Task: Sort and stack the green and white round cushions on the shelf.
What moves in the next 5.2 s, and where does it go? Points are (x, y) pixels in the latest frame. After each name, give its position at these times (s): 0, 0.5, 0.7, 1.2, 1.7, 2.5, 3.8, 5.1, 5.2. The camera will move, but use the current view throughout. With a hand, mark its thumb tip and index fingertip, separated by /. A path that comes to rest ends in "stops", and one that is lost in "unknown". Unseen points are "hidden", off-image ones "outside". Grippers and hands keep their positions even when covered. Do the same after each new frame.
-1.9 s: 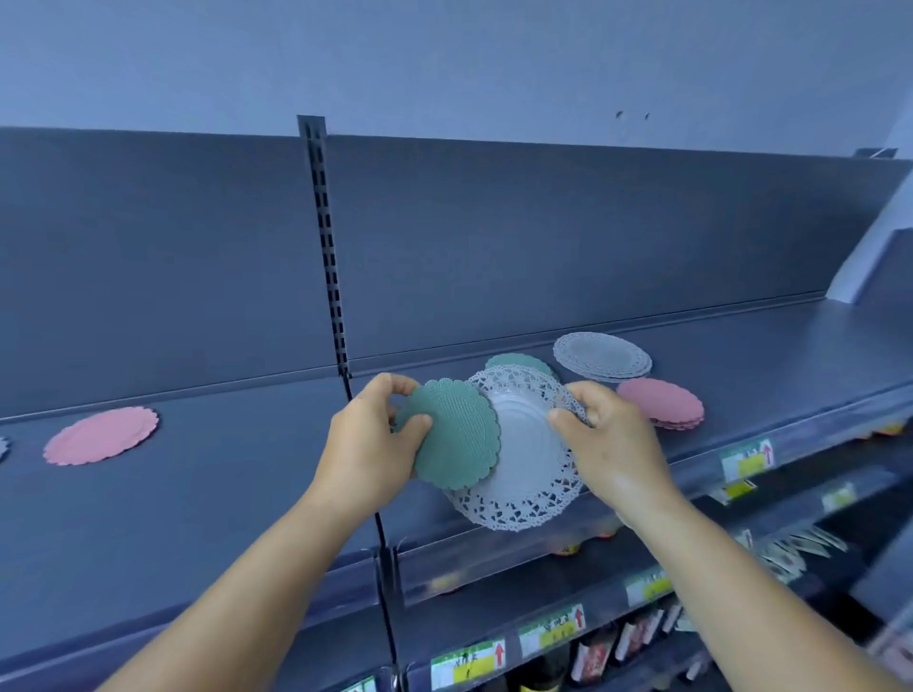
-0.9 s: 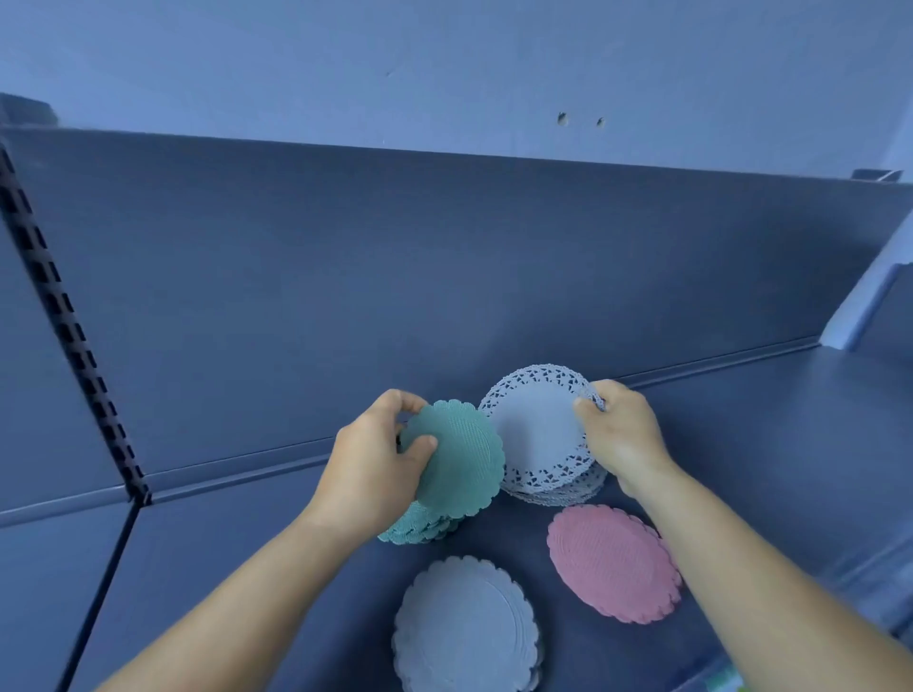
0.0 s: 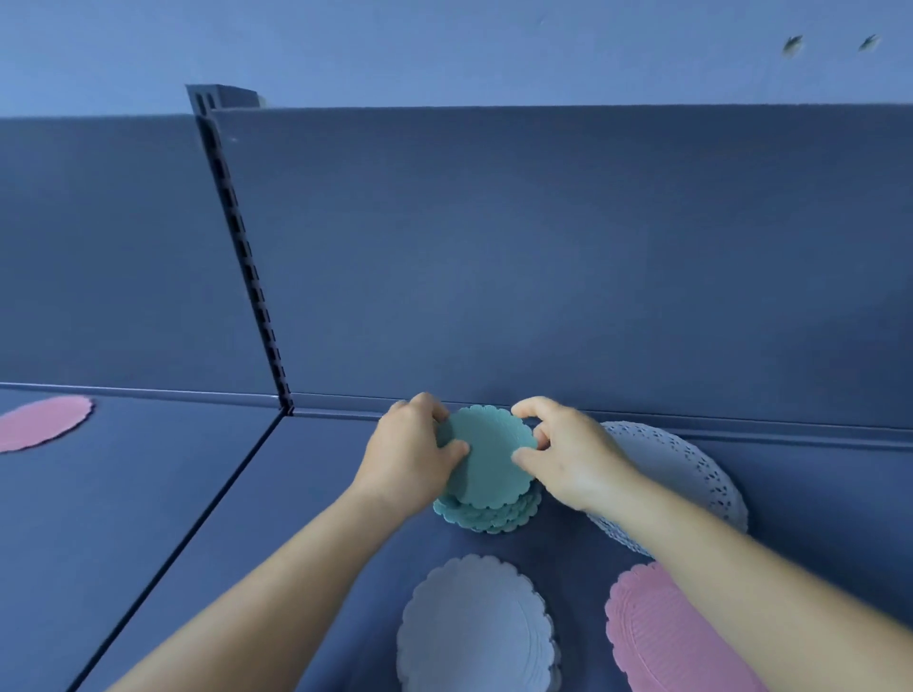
green scalloped coaster: (485, 455) (469, 475) (482, 478) stops
pink scalloped coaster: (39, 422) (39, 422) (39, 422) (39, 422) (39, 422) (18, 425) (60, 597) (643, 591) (670, 613)
gray scalloped coaster: hidden outside outside outside outside outside outside (429, 457) (452, 464)
left hand: (463, 436)/(445, 411) (430, 459)/(420, 424) (331, 488)/(332, 428) outside outside outside (30, 491)/(58, 468) (439, 422)/(448, 411) (460, 428)/(468, 418)
right hand: (513, 448)/(508, 407) (464, 458)/(469, 419) (339, 489)/(358, 420) outside outside outside/(48, 394) (118, 566)/(121, 559) (737, 569)/(702, 540) (757, 590)/(721, 563)

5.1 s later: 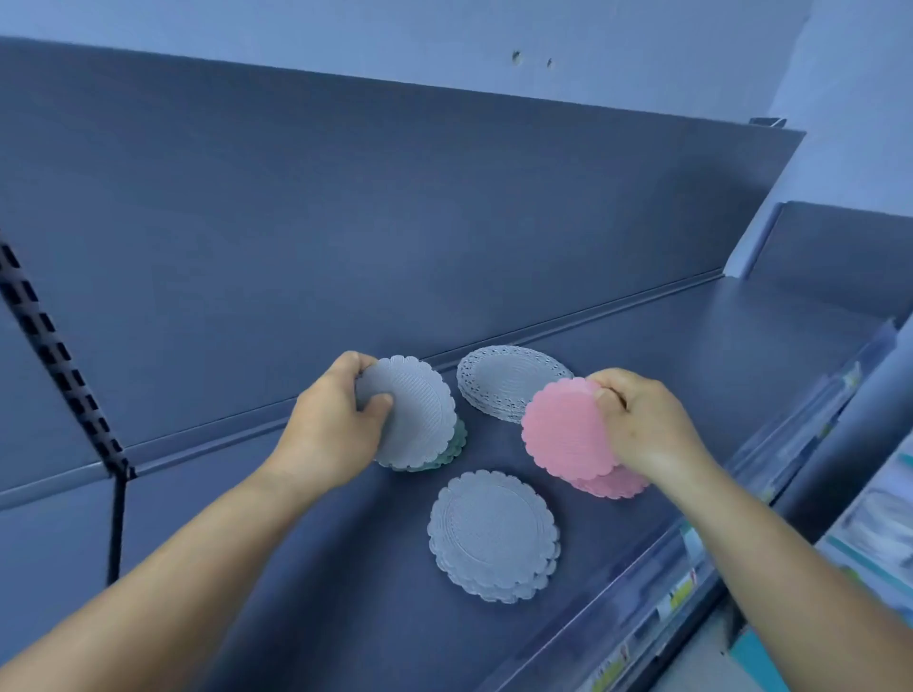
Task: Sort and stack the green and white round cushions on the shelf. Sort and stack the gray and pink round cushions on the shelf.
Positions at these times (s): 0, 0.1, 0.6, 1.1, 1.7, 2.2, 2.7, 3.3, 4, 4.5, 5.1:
pink scalloped coaster: (573, 428) (585, 436) (593, 445) stops
gray scalloped coaster: (404, 411) (423, 409) (484, 413) (490, 516) (497, 510) stops
left hand: (382, 386)/(385, 374) (401, 384)/(405, 374) (460, 392)/(459, 382) (466, 508)/(441, 531) (238, 652)/(177, 559) unknown
right hand: (606, 391)/(579, 388) (614, 399)/(588, 399) (532, 408)/(521, 369) (492, 486)/(465, 459) (264, 634)/(221, 538) unknown

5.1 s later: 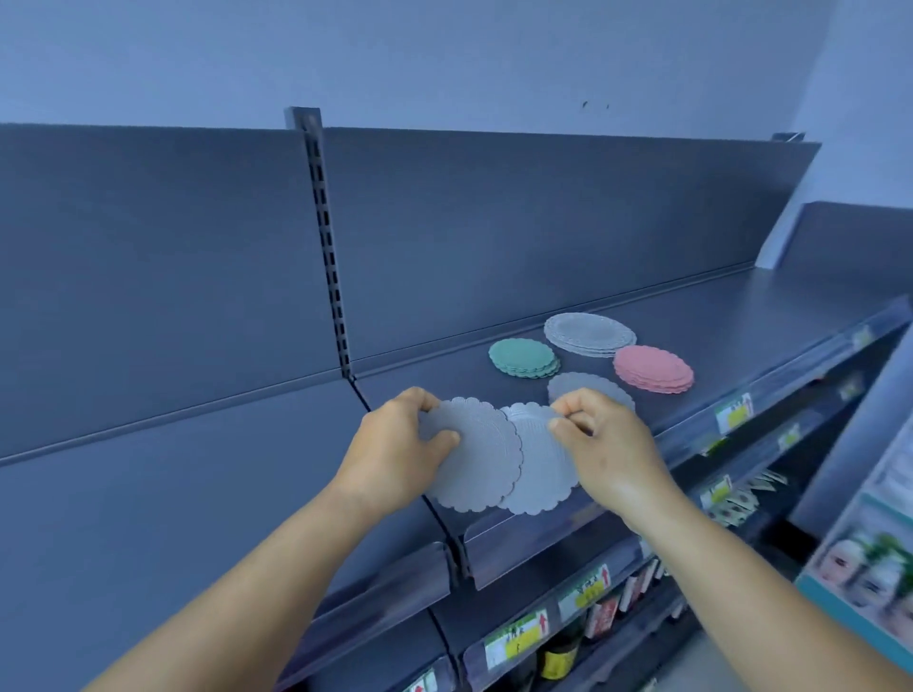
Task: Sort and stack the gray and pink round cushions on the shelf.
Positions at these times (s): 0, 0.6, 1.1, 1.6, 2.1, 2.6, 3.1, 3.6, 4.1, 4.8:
gray scalloped coaster: (468, 454) (534, 370) (588, 374) (591, 392) stops
gray scalloped coaster: (532, 458) (595, 384) (596, 410) hidden hidden hidden hidden hidden hidden hidden
pink scalloped coaster: outside outside outside outside outside outside outside outside outside (102, 659)
green scalloped coaster: outside outside outside outside outside outside outside outside outside (306, 527)
left hand: (454, 427)/(443, 415) (524, 351)/(516, 347) (577, 354)/(563, 343) (573, 380)/(551, 370) (428, 449)/(392, 416) outside outside outside outside (107, 583)/(131, 513)
right hand: (556, 415)/(548, 416) (615, 365)/(612, 364) (608, 360)/(607, 352) (599, 375)/(590, 357) (450, 440)/(437, 398) (50, 649)/(68, 560) outside outside outside (346, 499)/(337, 478)

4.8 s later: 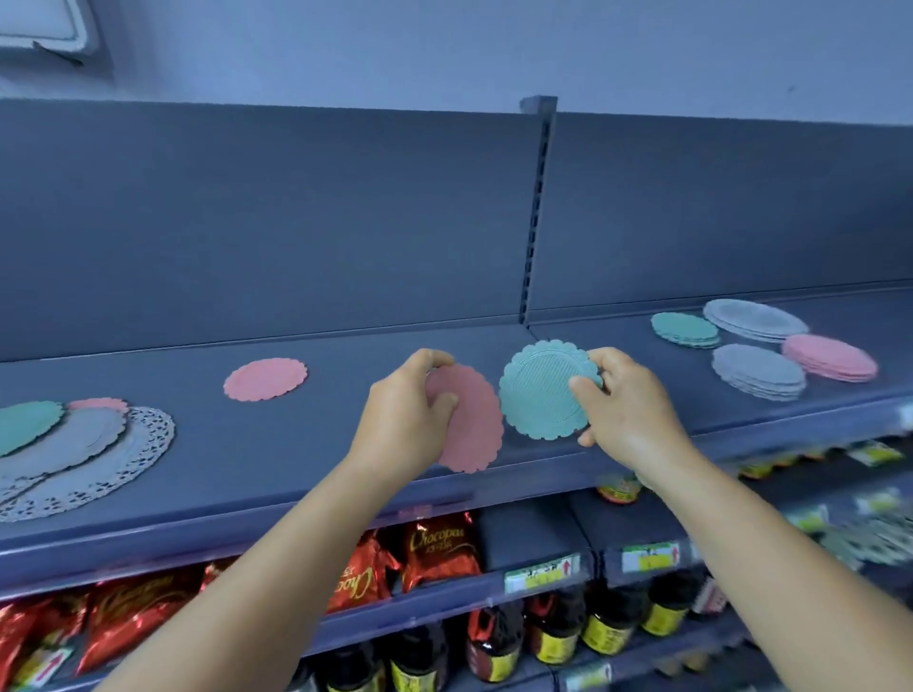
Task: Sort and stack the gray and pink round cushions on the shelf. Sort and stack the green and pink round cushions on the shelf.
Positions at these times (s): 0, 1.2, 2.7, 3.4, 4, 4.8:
pink scalloped coaster: (459, 418) (667, 335) (820, 360) (832, 358) stops
green scalloped coaster: (549, 390) (695, 311) (673, 325) stops
left hand: (443, 388)/(452, 354) (663, 309)/(667, 293) (806, 336)/(789, 339) (636, 354)/(612, 329) (351, 448)/(333, 398) (8, 423)/outside
right hand: (581, 375)/(570, 363) (723, 294)/(712, 289) (849, 341)/(837, 335) (671, 360)/(658, 336) (402, 434)/(396, 397) (94, 427)/(96, 394)

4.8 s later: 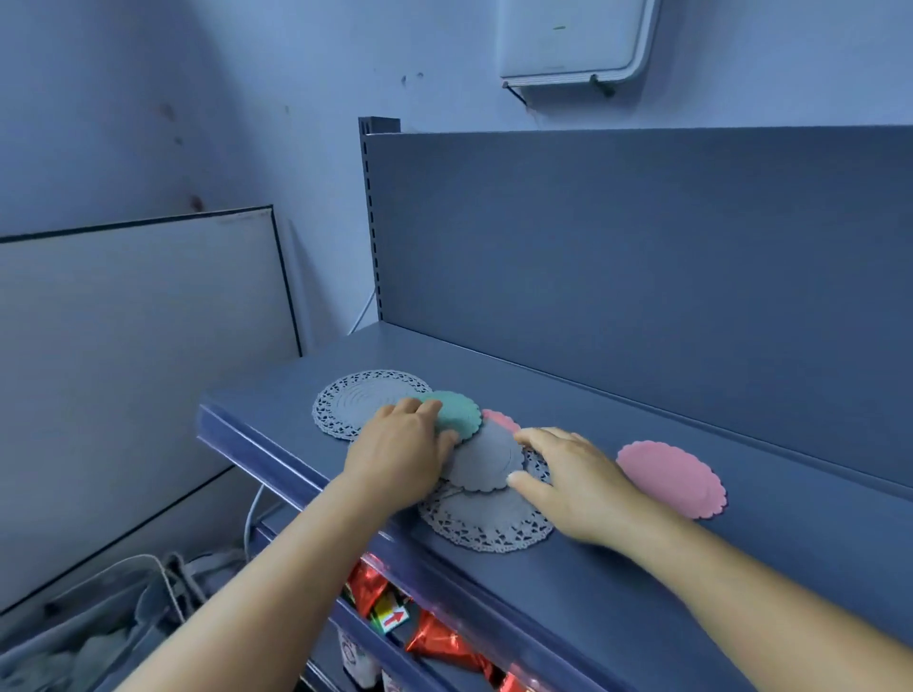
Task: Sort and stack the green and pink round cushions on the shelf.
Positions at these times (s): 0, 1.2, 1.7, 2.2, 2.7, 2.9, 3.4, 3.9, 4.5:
green scalloped coaster: (449, 415) (501, 464) outside hidden hidden hidden hidden hidden hidden
gray scalloped coaster: (482, 457) (563, 509) outside hidden hidden hidden hidden hidden hidden
left hand: (454, 424)/(438, 403) (473, 430)/(465, 409) (864, 682)/(873, 664) unknown
right hand: (506, 463)/(512, 421) (587, 476)/(567, 460) outside unknown

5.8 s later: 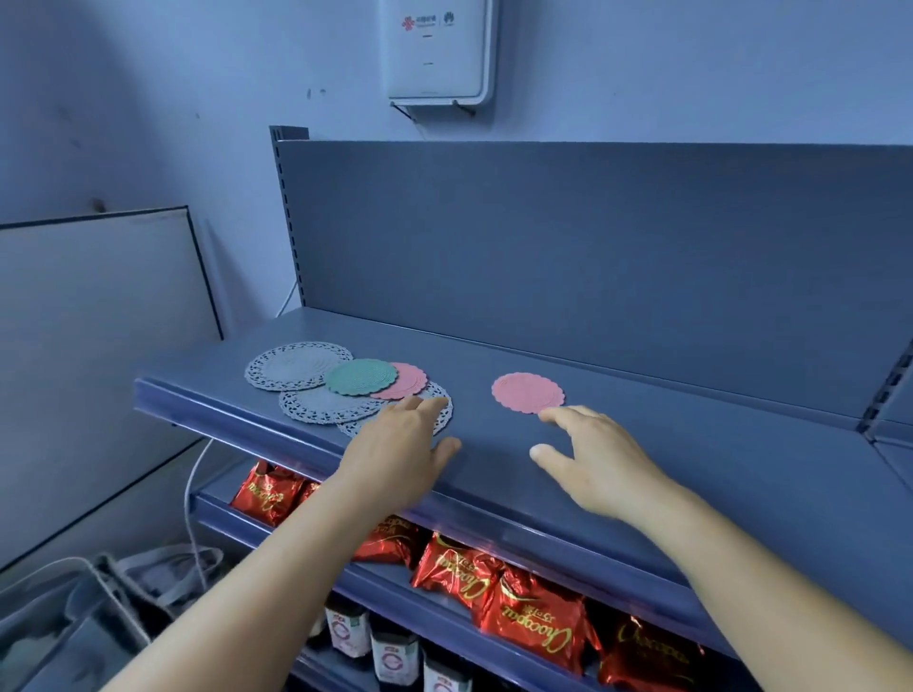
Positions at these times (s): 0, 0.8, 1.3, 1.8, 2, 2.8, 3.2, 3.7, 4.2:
green scalloped coaster: (361, 377) (376, 365) (371, 372) (443, 376) (523, 411) outside outside outside outside
pink scalloped coaster: (528, 392) (463, 379) (482, 384) (541, 394) (624, 431) outside outside outside outside
left hand: (458, 429)/(447, 385) (382, 370)/(368, 367) (378, 379)/(348, 331) (432, 354)/(430, 325) (506, 384)/(506, 349) outside outside outside outside
right hand: (532, 439)/(536, 403) (454, 378)/(462, 352) (485, 375)/(483, 351) (564, 366)/(559, 362) (659, 402)/(652, 397) outside outside outside outside

